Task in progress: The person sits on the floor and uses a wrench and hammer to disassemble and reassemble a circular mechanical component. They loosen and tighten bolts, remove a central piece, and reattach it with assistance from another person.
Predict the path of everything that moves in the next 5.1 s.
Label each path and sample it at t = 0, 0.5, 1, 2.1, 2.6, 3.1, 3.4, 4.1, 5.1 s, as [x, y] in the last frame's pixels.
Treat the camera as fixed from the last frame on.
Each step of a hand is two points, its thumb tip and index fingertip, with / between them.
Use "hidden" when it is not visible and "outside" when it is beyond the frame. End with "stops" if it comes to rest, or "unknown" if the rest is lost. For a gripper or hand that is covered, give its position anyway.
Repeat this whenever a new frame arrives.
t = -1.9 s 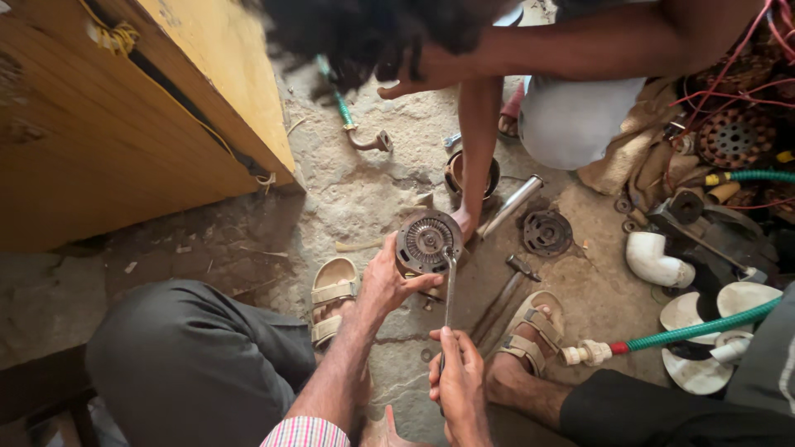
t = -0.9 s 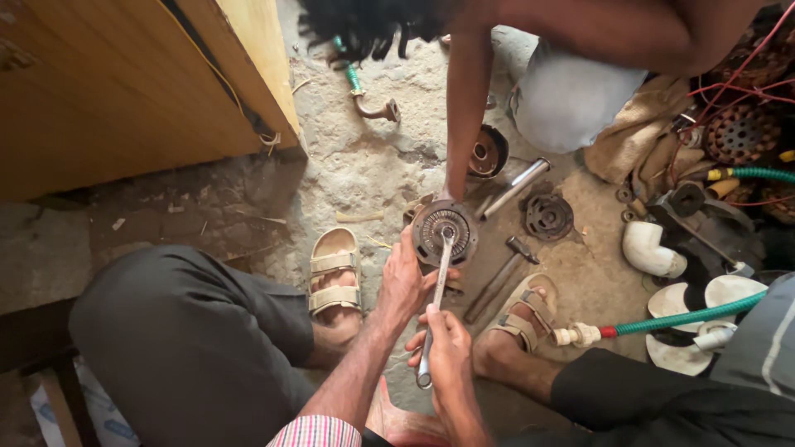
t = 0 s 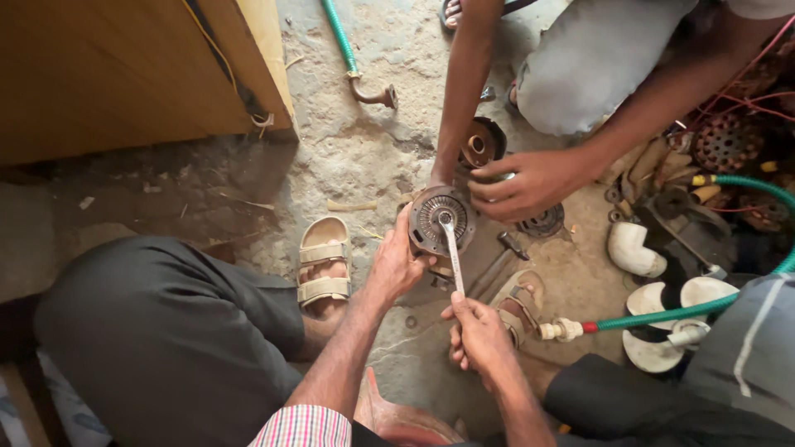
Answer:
long silver ring wrench: [458, 286] [463, 284] [466, 285] [477, 284] [472, 274] [469, 280] [469, 275] stops
left hand: [431, 257]/[409, 202] [422, 261]/[407, 207] [411, 255]/[399, 200] [409, 250]/[406, 200] [415, 238]/[405, 199] [419, 250]/[404, 210] [410, 247]/[400, 212] [414, 255]/[395, 189] [412, 248]/[398, 187]
right hand: [458, 295]/[446, 318] [462, 295]/[452, 322] [463, 291]/[469, 312] [471, 288]/[477, 308] [467, 280]/[474, 300] [462, 281]/[469, 303] [464, 282]/[471, 303] [462, 281]/[469, 298] [462, 288]/[474, 294]

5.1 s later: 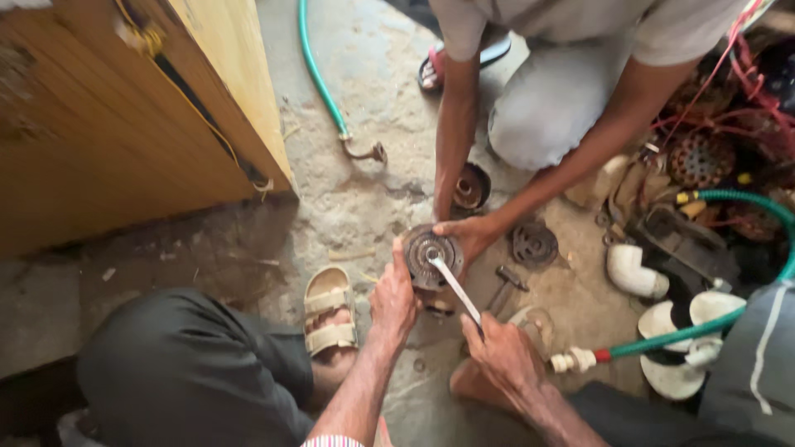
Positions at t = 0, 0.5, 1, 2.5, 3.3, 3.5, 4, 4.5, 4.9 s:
long silver ring wrench: [472, 310] [473, 307] [482, 305] [467, 310] [422, 320] [468, 311] [447, 334] [532, 339] [468, 348]
round metal pump body with finned impeller: [432, 257] [433, 259] [436, 258] [448, 254] [445, 255] [439, 251] [415, 245] [434, 247] [449, 254]
small metal nut: [434, 255] [433, 256] [436, 255] [448, 250] [445, 251] [438, 248] [423, 237] stops
left hand: [412, 291]/[393, 235] [415, 296]/[395, 234] [423, 293]/[398, 232] [418, 282]/[408, 231] [417, 273]/[406, 228] [417, 284]/[400, 229] [406, 280]/[377, 225] [412, 280]/[395, 226] [419, 273]/[412, 227]
right hand: [463, 327]/[477, 332] [474, 322]/[489, 330] [482, 320]/[495, 322] [465, 310]/[468, 348] [426, 312]/[409, 348] [465, 310]/[465, 341] [455, 322]/[461, 320] [521, 322]/[522, 314] [469, 324]/[462, 320]

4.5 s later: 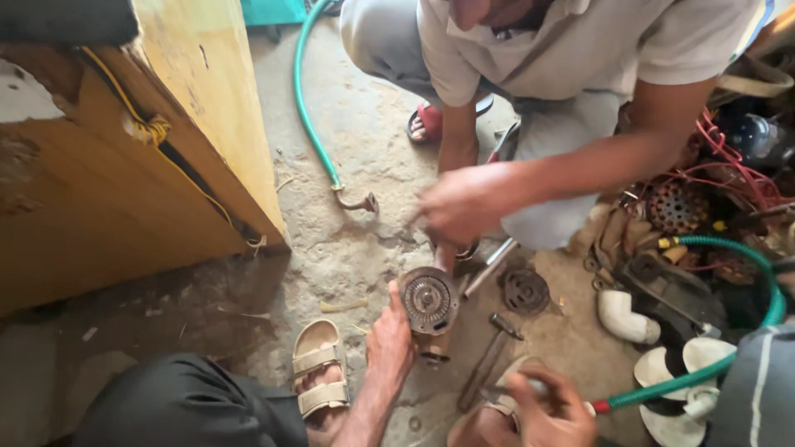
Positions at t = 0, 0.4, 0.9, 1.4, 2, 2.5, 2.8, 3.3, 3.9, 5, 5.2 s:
long silver ring wrench: [528, 395] [463, 406] [435, 383] [438, 389] [480, 347] [499, 309] [434, 394] [421, 390] [506, 295] [448, 390] [504, 309]
round metal pump body with finned impeller: [426, 299] [441, 308] [429, 307] [438, 313] [442, 307] [434, 308] [439, 312] [431, 317] [440, 321] stops
small metal nut: [426, 298] [426, 298] [426, 298] [439, 316] [445, 306] [443, 309] [442, 312] [432, 315] [440, 316] stops
left hand: [405, 334]/[387, 279] [412, 327]/[404, 281] [403, 322]/[388, 282] [423, 335]/[399, 289] [414, 329]/[407, 279] [409, 329]/[400, 278] [417, 340]/[399, 288] [412, 336]/[390, 289] [406, 337]/[407, 287] [410, 339]/[401, 289] [414, 341]/[407, 290]
right hand: [516, 377]/[516, 367] [464, 380]/[456, 375] [441, 345]/[425, 351] [441, 352]/[426, 373] [465, 334]/[474, 350] [485, 303]/[492, 316] [437, 357]/[430, 371] [425, 358]/[418, 379] [484, 309]/[487, 300] [443, 359]/[439, 376] [478, 320]/[482, 313]

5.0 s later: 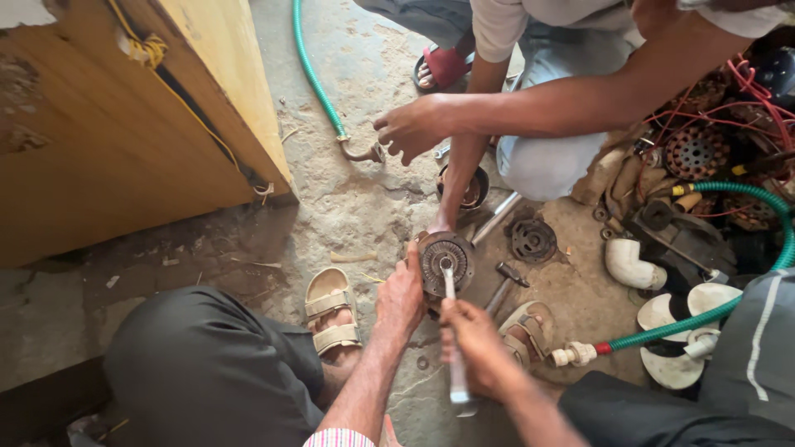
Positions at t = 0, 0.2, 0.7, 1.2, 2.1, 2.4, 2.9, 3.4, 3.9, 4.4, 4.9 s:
long silver ring wrench: [453, 330] [510, 255] [466, 334] [444, 333] [429, 333] [428, 333] [442, 337] [526, 231] [450, 342] [447, 334] [499, 258]
right hand: [449, 302]/[445, 318] [485, 265]/[489, 259] [463, 302]/[454, 312] [448, 307]/[438, 319] [436, 303]/[425, 317] [437, 303]/[425, 317] [445, 309]/[437, 326] [492, 246]/[501, 239] [454, 314]/[446, 326] [454, 307]/[450, 317] [497, 247]/[492, 256]

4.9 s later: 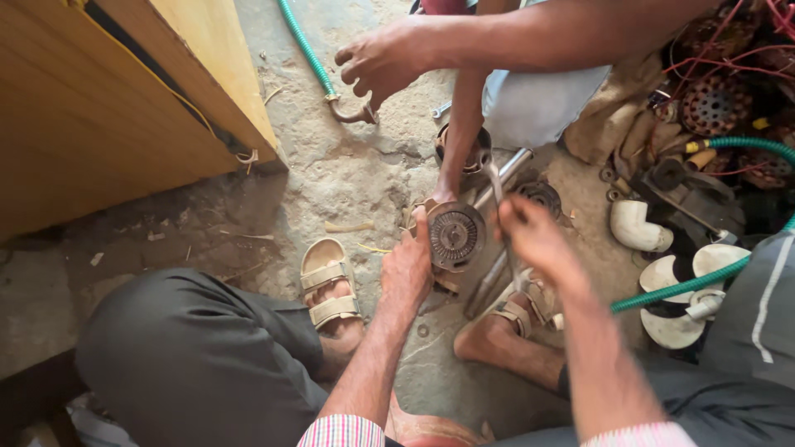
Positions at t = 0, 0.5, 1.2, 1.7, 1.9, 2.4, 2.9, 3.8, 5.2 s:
long silver ring wrench: [504, 223] [438, 304] [516, 257] [478, 305] [436, 312] stops
small metal nut: [456, 235] [455, 231] [449, 233] [451, 232] [451, 232] hidden hidden [472, 233] hidden
left hand: [419, 256]/[415, 207] [420, 256]/[411, 209] [416, 260]/[411, 209] [418, 256]/[412, 205] [418, 255]/[413, 204] [425, 223]/[417, 176] [428, 239]/[429, 195] [426, 259]/[432, 207] [416, 246]/[401, 202]
right hand: [501, 211]/[495, 220] [448, 272]/[434, 284] [486, 251]/[493, 246] [487, 278]/[486, 281] [494, 254]/[499, 249] [443, 227]/[445, 215] [460, 236]/[461, 222] [476, 238]/[479, 231] [381, 164]/[380, 150]

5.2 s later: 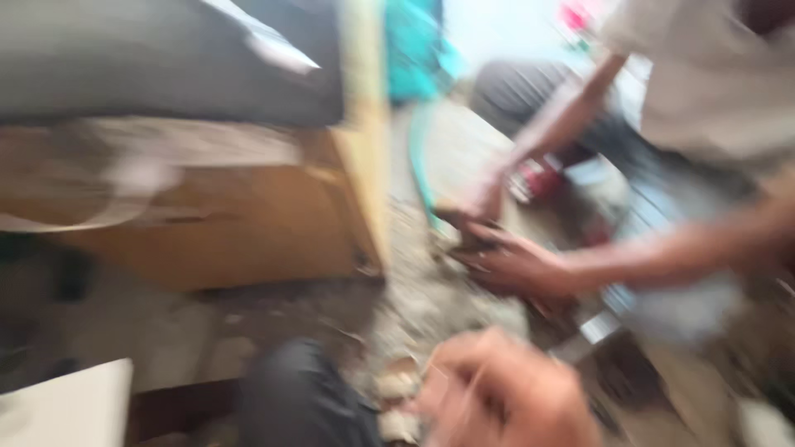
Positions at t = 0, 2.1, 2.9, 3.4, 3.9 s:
right hand: [478, 308]/[480, 297] [500, 228]/[474, 235] [452, 208]/[432, 184] [552, 355]/[527, 348] [555, 375]/[526, 375]

